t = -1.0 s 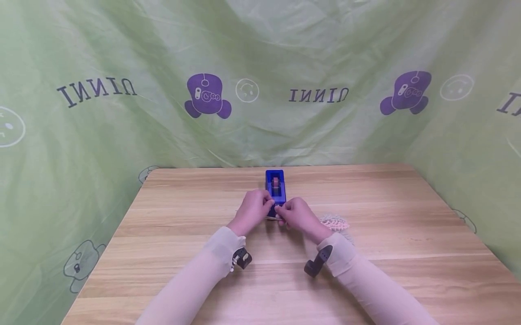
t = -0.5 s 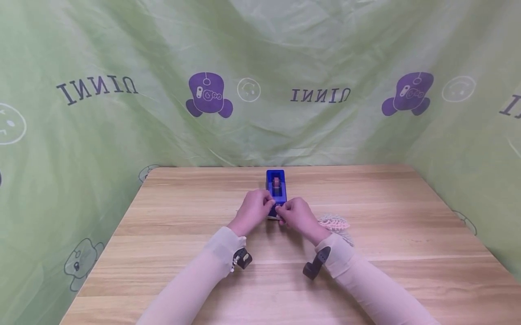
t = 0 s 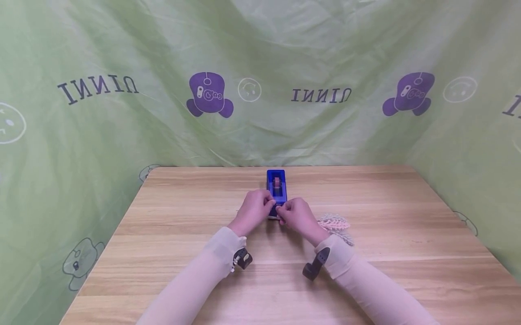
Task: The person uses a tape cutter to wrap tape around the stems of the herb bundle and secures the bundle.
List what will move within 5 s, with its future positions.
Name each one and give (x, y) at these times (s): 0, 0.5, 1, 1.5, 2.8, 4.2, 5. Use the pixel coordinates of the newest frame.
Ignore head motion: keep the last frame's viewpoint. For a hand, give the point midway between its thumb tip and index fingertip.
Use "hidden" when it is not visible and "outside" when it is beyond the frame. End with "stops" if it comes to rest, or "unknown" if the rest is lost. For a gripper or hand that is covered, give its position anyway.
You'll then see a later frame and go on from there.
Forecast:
pink and grey herb bundle: (333, 225) (333, 227) (334, 226) (336, 221) (340, 217) stops
left hand: (274, 204) (275, 204) (275, 203) (274, 214) (276, 223) stops

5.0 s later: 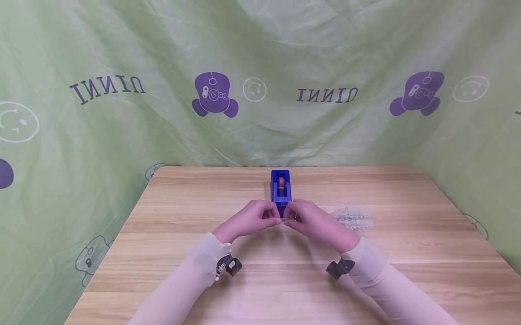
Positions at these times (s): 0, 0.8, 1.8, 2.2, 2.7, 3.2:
pink and grey herb bundle: (347, 218) (345, 215) (344, 216) (346, 217) (346, 216) (350, 229)
left hand: (279, 224) (279, 223) (280, 225) (279, 225) (276, 225) (275, 239)
right hand: (287, 224) (284, 223) (284, 225) (285, 226) (289, 227) (298, 239)

